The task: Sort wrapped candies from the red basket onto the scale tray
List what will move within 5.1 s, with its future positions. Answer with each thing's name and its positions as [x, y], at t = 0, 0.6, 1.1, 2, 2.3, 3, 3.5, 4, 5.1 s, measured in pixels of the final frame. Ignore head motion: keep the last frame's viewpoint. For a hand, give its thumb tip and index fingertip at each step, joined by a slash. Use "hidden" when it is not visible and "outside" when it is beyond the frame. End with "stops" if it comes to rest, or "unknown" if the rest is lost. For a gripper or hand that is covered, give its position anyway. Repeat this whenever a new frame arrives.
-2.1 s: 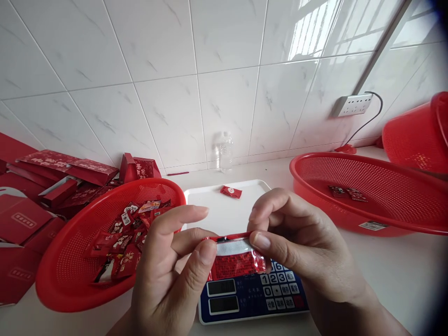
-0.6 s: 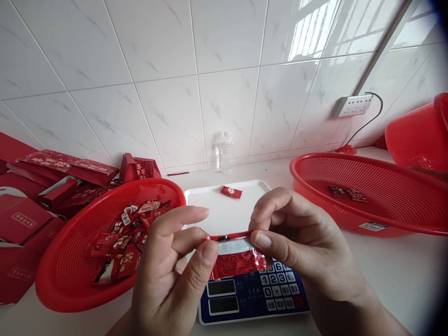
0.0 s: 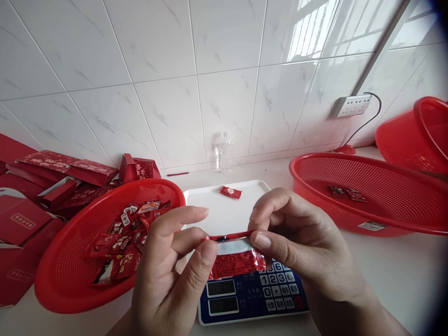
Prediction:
right hand: [250, 240]/[261, 236] [250, 236]/[260, 232] [251, 238]/[260, 231] [250, 235]/[257, 229] [250, 237]/[258, 230] [252, 238]/[258, 233] [251, 238]/[256, 231] [249, 236]/[255, 229] [249, 235]/[254, 227]

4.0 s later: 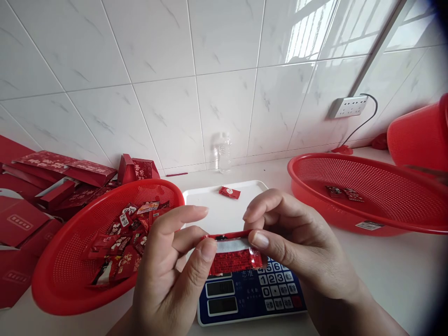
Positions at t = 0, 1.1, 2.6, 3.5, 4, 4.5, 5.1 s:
right hand: [246, 236]/[252, 229] [246, 235]/[251, 227] [248, 236]/[252, 231] [246, 236]/[251, 232] [248, 237]/[252, 234] [246, 235]/[244, 243] [248, 235]/[243, 242]

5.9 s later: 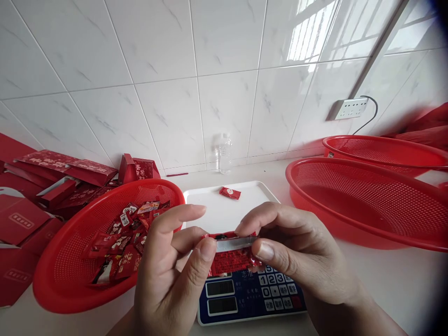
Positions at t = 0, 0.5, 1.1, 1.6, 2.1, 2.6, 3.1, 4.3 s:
red milk candy with cartoon face: [234, 254] [227, 250] [221, 244] [221, 237] [224, 234] [224, 234] [228, 210] [228, 210]
left hand: [208, 233]/[202, 211] [202, 233]/[197, 212] [188, 226]/[185, 201] [208, 250]/[201, 209] [210, 238]/[197, 207] [214, 233]/[207, 203] [146, 190]/[140, 173] [153, 233]/[148, 239]
right hand: [250, 246]/[240, 245] [242, 258]/[235, 239] [237, 280]/[231, 226] [242, 247]/[238, 267] [241, 244]/[252, 232] [234, 246]/[251, 234] [252, 218]/[246, 208] [246, 213]/[234, 195]

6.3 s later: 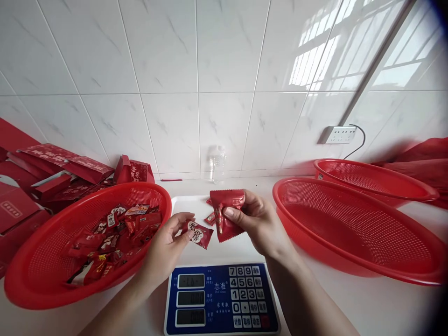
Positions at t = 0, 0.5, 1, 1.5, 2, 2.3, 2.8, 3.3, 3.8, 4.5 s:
large red floral candy packet: [227, 213] [221, 212] [214, 223] [207, 221] [190, 217] [203, 221] [196, 219] [201, 227] [203, 224] [204, 231]
red candy packet with white label: [199, 234] [185, 232] stops
left hand: [195, 227]/[193, 216] [211, 236]/[216, 223] [197, 223]/[202, 245] [202, 225]/[208, 227] [194, 222]/[183, 186] [203, 229]/[183, 184] [191, 214]/[189, 207] [190, 209]/[193, 212] [204, 222]/[210, 230] [201, 213]/[208, 241]
right hand: [221, 209]/[225, 209] [220, 210]/[217, 206] [222, 218]/[218, 239] [210, 222]/[200, 226] [216, 226]/[189, 209] [210, 215]/[206, 223] [201, 222]/[205, 227] [205, 223]/[209, 232] [207, 223]/[201, 245] [214, 209]/[223, 241]

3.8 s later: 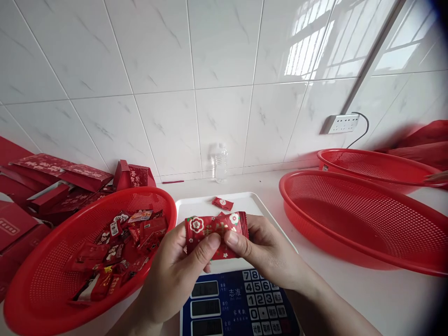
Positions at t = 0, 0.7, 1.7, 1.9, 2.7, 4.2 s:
large red floral candy packet: [216, 233] [218, 242] [208, 229] [208, 232] [236, 232] [231, 234]
left hand: [216, 231]/[223, 238] [213, 222]/[224, 253] [219, 235]/[228, 253] [218, 231]/[221, 254] [182, 205]/[169, 188] [157, 221]/[152, 203]
right hand: [222, 234]/[216, 258] [228, 216]/[239, 250] [227, 218]/[234, 239] [224, 226]/[226, 243] [238, 223]/[250, 238] [228, 250]/[215, 217]

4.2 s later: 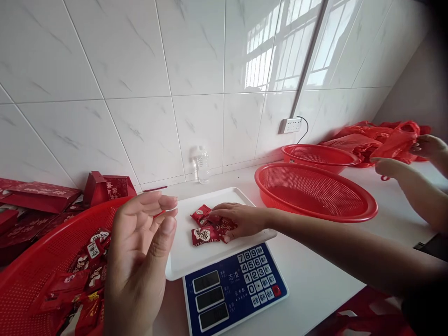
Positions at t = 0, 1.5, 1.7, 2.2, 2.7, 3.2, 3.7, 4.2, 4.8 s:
large red floral candy packet: [223, 226] [238, 217] [261, 183] [330, 179] [323, 185] hidden hidden hidden hidden
red candy packet with white label: [204, 235] [204, 235] [204, 235] [204, 235] [204, 235] [204, 235] [205, 224] [206, 215] [209, 221]
left hand: [168, 215]/[162, 198] [197, 217]/[193, 204] [194, 218]/[192, 204] [185, 213]/[183, 202] [184, 213]/[182, 203] [187, 215]/[183, 202] [188, 221]/[185, 205] [196, 225]/[197, 210] [200, 226]/[203, 214]
right hand: [223, 241]/[206, 215] [240, 219]/[239, 216] [263, 186]/[263, 194] [322, 173]/[324, 180] [317, 186]/[324, 187] [278, 183]/[276, 171] [191, 232]/[185, 222] [205, 217]/[203, 211] [206, 222]/[202, 215]

